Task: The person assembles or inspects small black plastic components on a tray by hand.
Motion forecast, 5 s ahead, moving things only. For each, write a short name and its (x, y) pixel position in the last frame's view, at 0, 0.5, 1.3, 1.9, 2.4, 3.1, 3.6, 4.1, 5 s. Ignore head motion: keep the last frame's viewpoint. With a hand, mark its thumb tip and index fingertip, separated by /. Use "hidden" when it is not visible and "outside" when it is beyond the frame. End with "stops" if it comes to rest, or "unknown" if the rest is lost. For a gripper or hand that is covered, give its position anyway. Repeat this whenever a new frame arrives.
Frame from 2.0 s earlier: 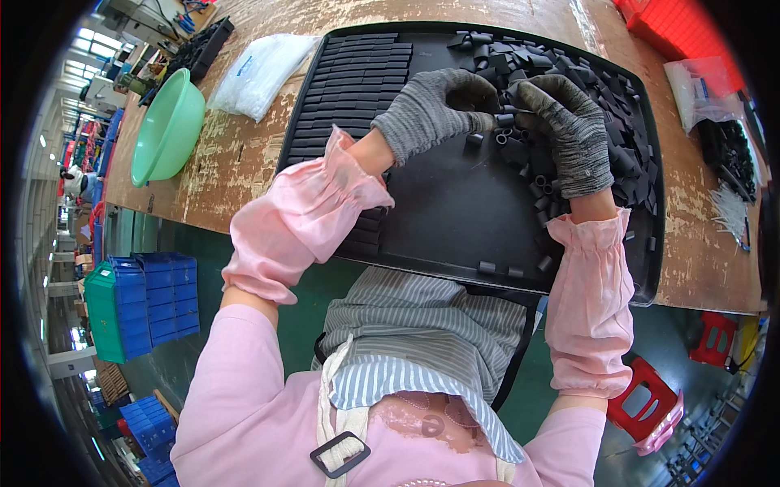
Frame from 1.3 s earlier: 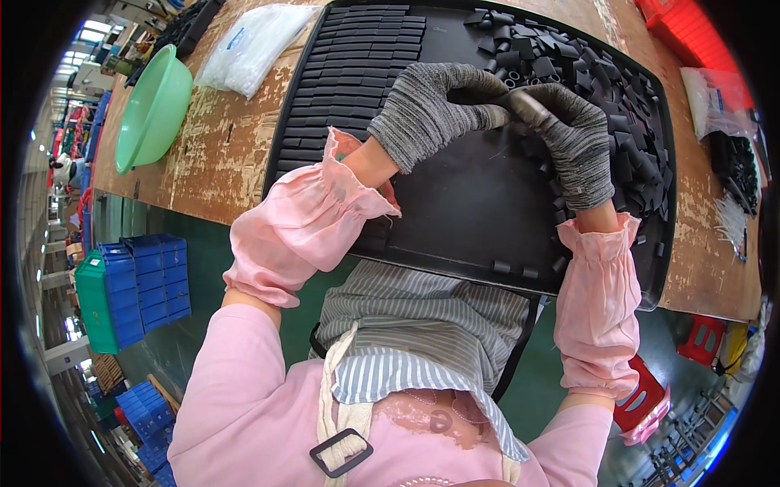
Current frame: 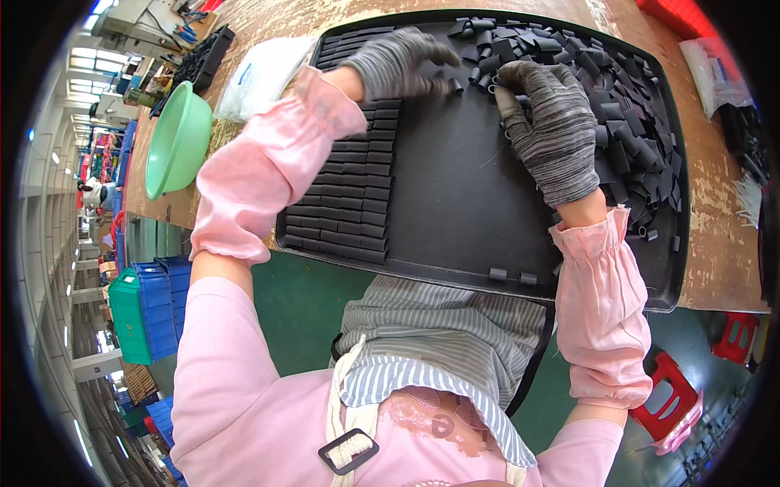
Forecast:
left hand: (442, 77)/(448, 60) (466, 52)/(465, 36) (489, 127)/(473, 116) (487, 132)/(473, 104) (475, 124)/(478, 99) (407, 30)/(409, 23) (484, 67)/(481, 45) (499, 75)/(494, 53) (482, 119)/(481, 95)
right hand: (505, 90)/(506, 76) (531, 70)/(537, 59) (504, 94)/(500, 86) (506, 99)/(501, 94) (488, 115)/(489, 102) (523, 84)/(526, 72) (513, 117)/(517, 104) (519, 98)/(529, 88) (505, 135)/(494, 107)

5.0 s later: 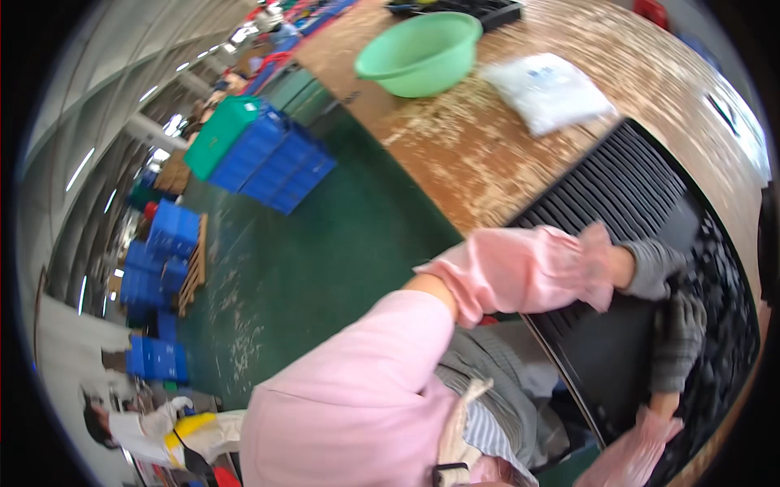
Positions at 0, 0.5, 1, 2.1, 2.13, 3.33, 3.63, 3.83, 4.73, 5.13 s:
left hand: (664, 288)/(675, 271) (664, 303)/(670, 290) (665, 319)/(677, 303) (664, 157)/(668, 155) (663, 158)/(667, 157) (584, 329)/(602, 328) (587, 335)/(600, 327) (583, 337)/(592, 327) (558, 341)/(576, 349) (580, 343)/(602, 351)
right hand: (664, 310)/(675, 287) (690, 311)/(692, 296) (687, 311)/(687, 316) (670, 299)/(678, 290) (670, 299)/(677, 290) (691, 300)/(697, 293) (695, 299)/(700, 292) (693, 300)/(698, 294) (697, 303)/(703, 295) (603, 401)/(607, 388)

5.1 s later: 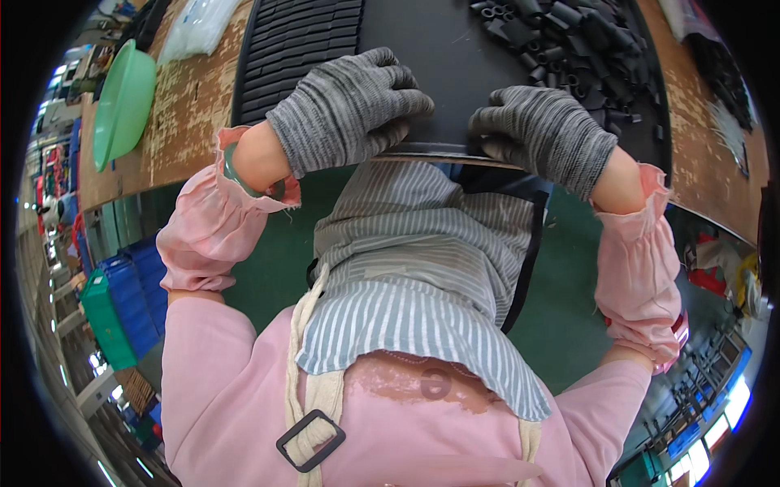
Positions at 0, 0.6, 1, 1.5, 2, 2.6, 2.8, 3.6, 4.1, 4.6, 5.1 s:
bunch of small black tubes: hidden hidden (483, 6) (451, 2) (438, 7) (378, 126) (373, 128) hidden hidden (372, 127) (372, 127)
bunch of small black tubes: hidden hidden hidden hidden hidden hidden hidden (488, 52) (470, 30) stops
left hand: (396, 121)/(427, 103) (509, 45)/(519, 28) (498, 30)/(496, 9) (468, 30)/(449, 1) (463, 20)/(451, 1) (380, 126)/(383, 109) (369, 135)/(377, 117) (483, 53)/(485, 40) (467, 43)/(468, 32) (479, 59)/(467, 31) (470, 52)/(466, 23)
right hand: (496, 141)/(487, 128) (562, 105)/(565, 86) (536, 26)/(538, 17) outside (472, 12)/(471, 5) (490, 61)/(491, 43) (493, 57)/(493, 44) (513, 102)/(514, 59) (533, 131)/(522, 111) (509, 13)/(502, 6) (482, 27)/(485, 18)

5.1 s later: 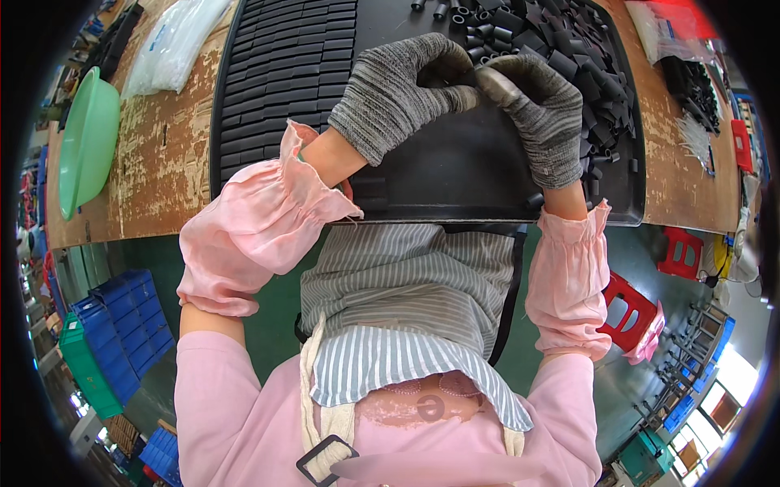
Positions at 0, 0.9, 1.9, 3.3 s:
bunch of small black tubes: (463, 78) (376, 169) (366, 173) (366, 173)
left hand: (468, 103)/(464, 70) (366, 182)/(373, 160) (518, 70)/(527, 45) (452, 60)/(446, 41)
right hand: (484, 79)/(485, 66) (539, 199)/(532, 184) (590, 11)/(587, 3) (467, 46)/(467, 35)

